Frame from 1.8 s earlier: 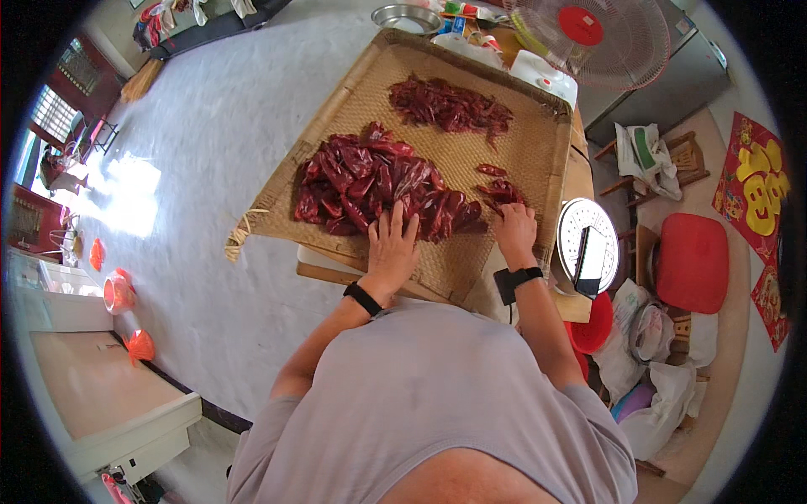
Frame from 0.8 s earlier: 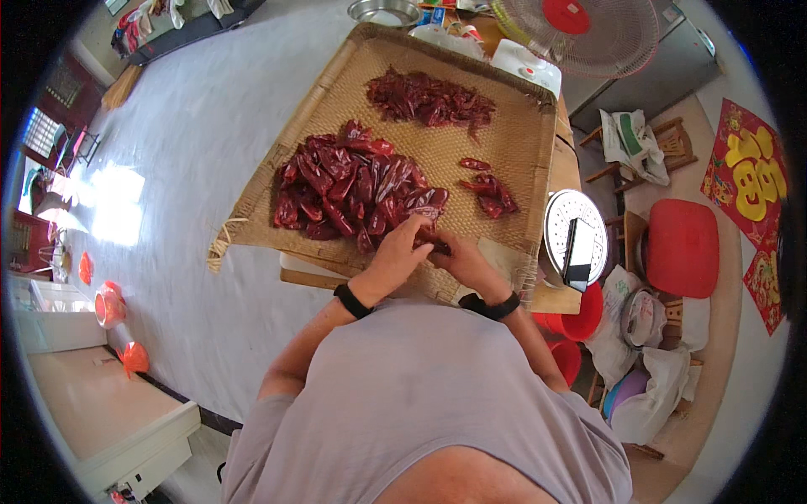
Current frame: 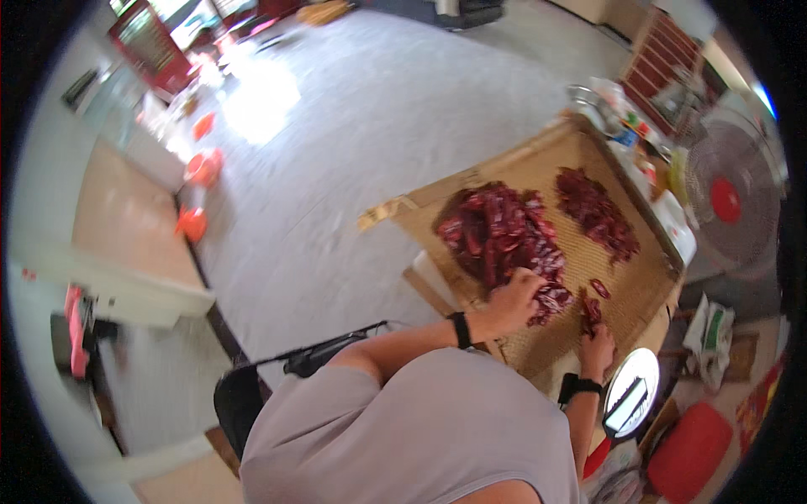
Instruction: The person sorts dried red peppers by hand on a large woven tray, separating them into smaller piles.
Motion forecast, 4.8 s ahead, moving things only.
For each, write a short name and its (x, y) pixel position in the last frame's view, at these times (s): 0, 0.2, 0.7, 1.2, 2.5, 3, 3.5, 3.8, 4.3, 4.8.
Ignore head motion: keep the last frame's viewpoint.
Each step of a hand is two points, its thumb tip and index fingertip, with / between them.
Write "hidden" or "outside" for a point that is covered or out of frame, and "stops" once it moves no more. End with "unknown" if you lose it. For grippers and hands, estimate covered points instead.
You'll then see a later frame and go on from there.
dried red pepper: hidden hidden hidden hidden hidden hidden (540, 314) (538, 316) (575, 346) hidden
left hand: (532, 297)/(539, 273) (545, 312)/(552, 304) (538, 306)/(537, 291) (507, 288)/(511, 260) (506, 313)/(523, 285) (508, 306)/(522, 279) (535, 329)/(542, 303) (527, 322)/(538, 302) (520, 342)/(531, 337) (502, 340)/(518, 324)
right hand: (588, 333)/(596, 327) (597, 336)/(599, 332) (553, 325)/(550, 320) (574, 303)/(591, 301) (595, 294)/(609, 290) (584, 336)/(592, 329) (552, 300)/(546, 306) (552, 315)/(555, 315) (597, 341)/(590, 347) (563, 312)/(574, 296)

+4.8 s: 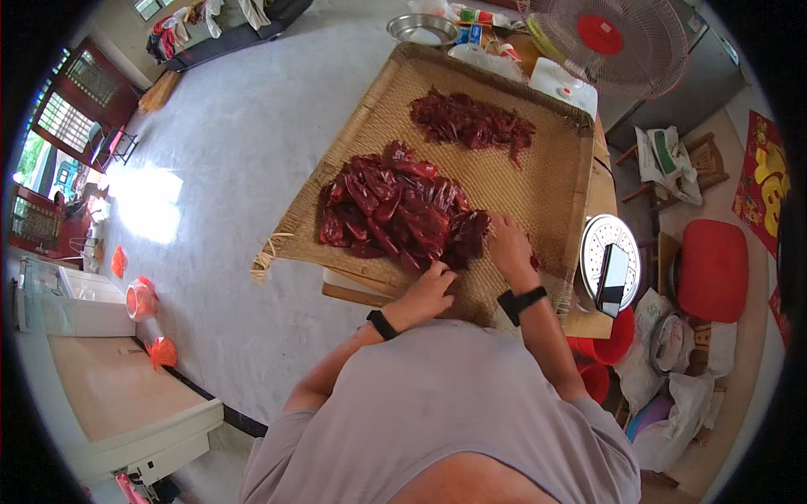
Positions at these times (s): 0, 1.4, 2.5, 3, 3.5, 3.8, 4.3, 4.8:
left hand: (449, 295)/(456, 271) (462, 270)/(461, 249) (460, 284)/(465, 265) (482, 291)/(492, 270) (453, 291)/(465, 276) (448, 270)/(456, 258) (420, 225)/(422, 204) (446, 258)/(446, 240)
right hand: (493, 234)/(494, 213) (486, 281)/(487, 258) (503, 250)/(494, 233) (534, 259)/(535, 245) (471, 225)/(465, 198) (475, 241)/(475, 227) (535, 255)/(542, 237) (495, 255)/(494, 239)

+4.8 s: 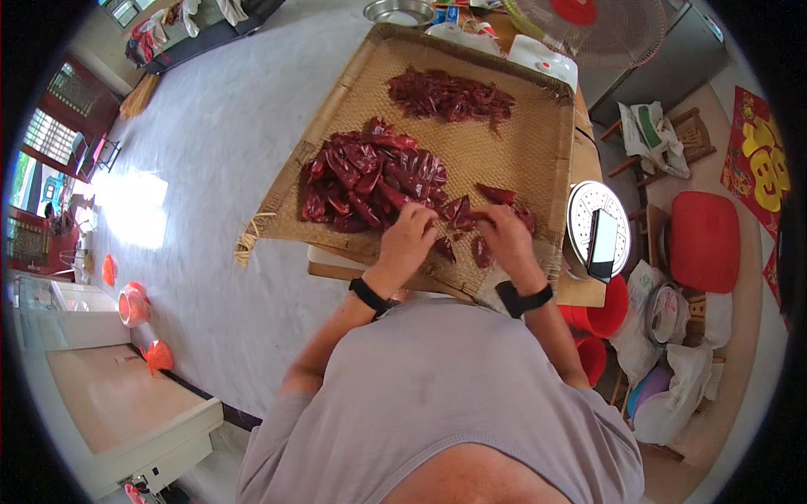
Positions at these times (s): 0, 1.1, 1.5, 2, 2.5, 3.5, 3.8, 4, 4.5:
dried red pepper: hidden hidden hidden (460, 205) (514, 212) hidden hidden hidden hidden
dried red pepper: hidden hidden hidden hidden hidden (432, 218) (462, 216) (484, 212) (510, 197)
left hand: (432, 228)/(432, 210) (456, 242)/(463, 234) (450, 230)/(460, 212) (442, 210)/(450, 187) (425, 181)/(411, 147) (432, 229)/(424, 207) (457, 221)/(452, 203) (457, 219)/(453, 202) (437, 206)/(428, 195)
right hand: (483, 223)/(480, 206) (498, 217)/(508, 204) (514, 207)/(515, 200) (466, 213)/(470, 193) (513, 216)/(520, 198) (527, 196)/(539, 182) (479, 216)/(484, 196) (485, 209)/(490, 194) (509, 199)/(514, 183)

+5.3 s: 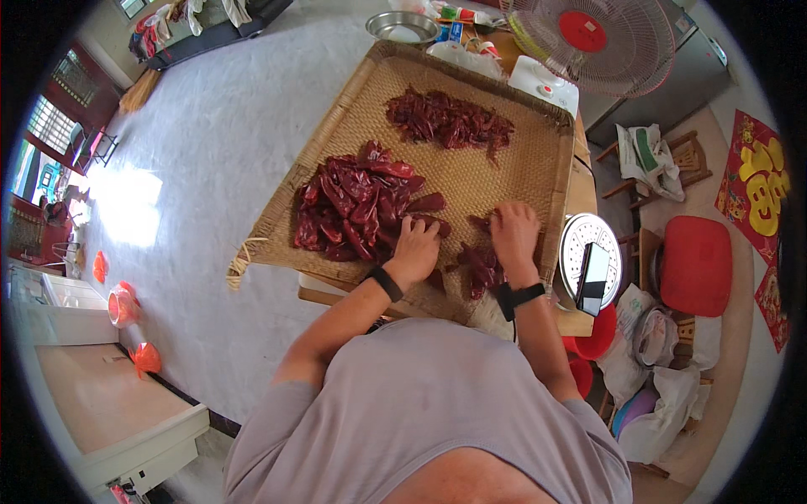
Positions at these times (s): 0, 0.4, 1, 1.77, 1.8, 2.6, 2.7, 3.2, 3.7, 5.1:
left hand: (433, 248)/(431, 242) (439, 278)/(453, 262) (468, 294)/(479, 283) (391, 266)/(385, 245) (392, 267)/(386, 247) (390, 269)/(391, 258) (404, 273)/(408, 262) (398, 252)/(406, 236) (426, 261)/(424, 247) (401, 281)/(412, 266)
right hand: (493, 217)/(496, 205) (443, 208)/(437, 191) (529, 216)/(532, 202) (470, 274)/(465, 264) (471, 273)/(466, 262) (487, 254)/(493, 228) (453, 268)/(449, 240) (516, 263)/(520, 246) (453, 257)/(454, 240) (461, 241)/(470, 213)

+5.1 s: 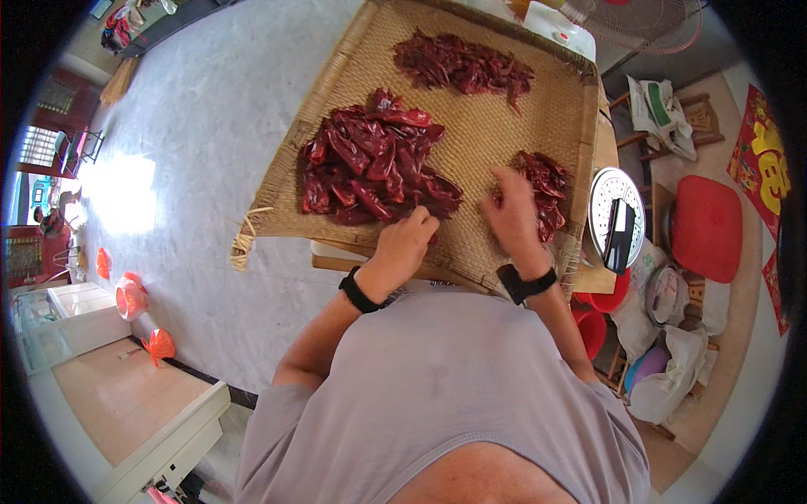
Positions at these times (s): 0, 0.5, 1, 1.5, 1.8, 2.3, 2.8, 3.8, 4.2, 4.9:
dried red pepper: hidden (460, 207) (471, 223) (546, 217) hidden hidden hidden hidden hidden hidden
dried red pepper: hidden (400, 223) (441, 228) (461, 232) (496, 236) hidden hidden hidden hidden hidden
dried red pepper: hidden hidden (445, 191) (445, 191) (445, 191) (445, 191) (460, 200) hidden hidden hidden
left hand: (424, 241)/(435, 224) (390, 200)/(390, 192) (452, 199)/(451, 202) (465, 214)/(462, 211) (493, 232)/(491, 222) (455, 224)/(443, 199) (454, 229)/(446, 212) (386, 218)/(384, 196) (386, 214)/(391, 178) (394, 215)/(384, 181)
right hand: (486, 195)/(496, 165) (456, 213)/(462, 183) (466, 228)/(463, 202) (544, 214)/(553, 203) (557, 214)/(567, 207) (479, 198)/(483, 184) (541, 170)/(549, 162) (483, 179)/(487, 156) (436, 183)/(448, 145) (439, 177)/(434, 160)

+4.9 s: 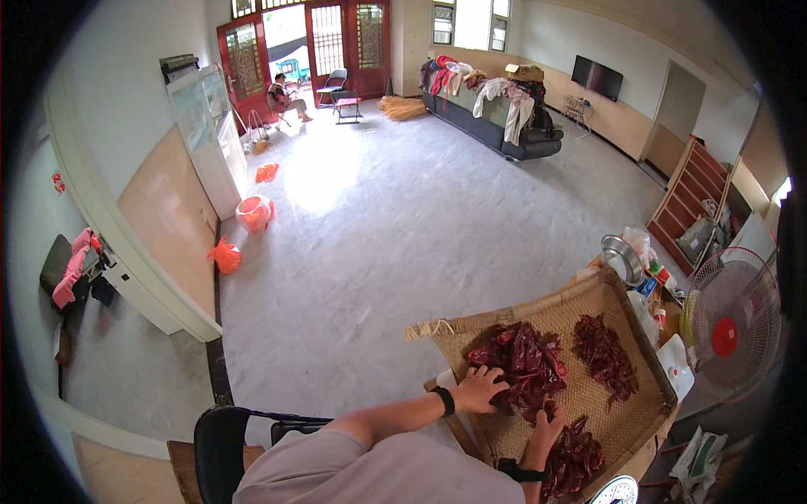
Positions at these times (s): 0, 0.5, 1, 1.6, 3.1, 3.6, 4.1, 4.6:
dried red pepper: hidden (522, 406) (519, 405) (548, 417) hidden hidden hidden hidden
left hand: (491, 407)/(506, 385) (500, 397)/(525, 379) (499, 400)/(510, 394) (510, 382)/(511, 383) (497, 401)/(507, 394) (492, 409)/(508, 396) stops
right hand: (541, 408)/(546, 397) (523, 410)/(529, 401) (523, 407)/(524, 400) (555, 424)/(563, 420) (555, 435)/(570, 425) (551, 431)/(555, 422) (547, 403)/(561, 392) (581, 425)/(588, 418)

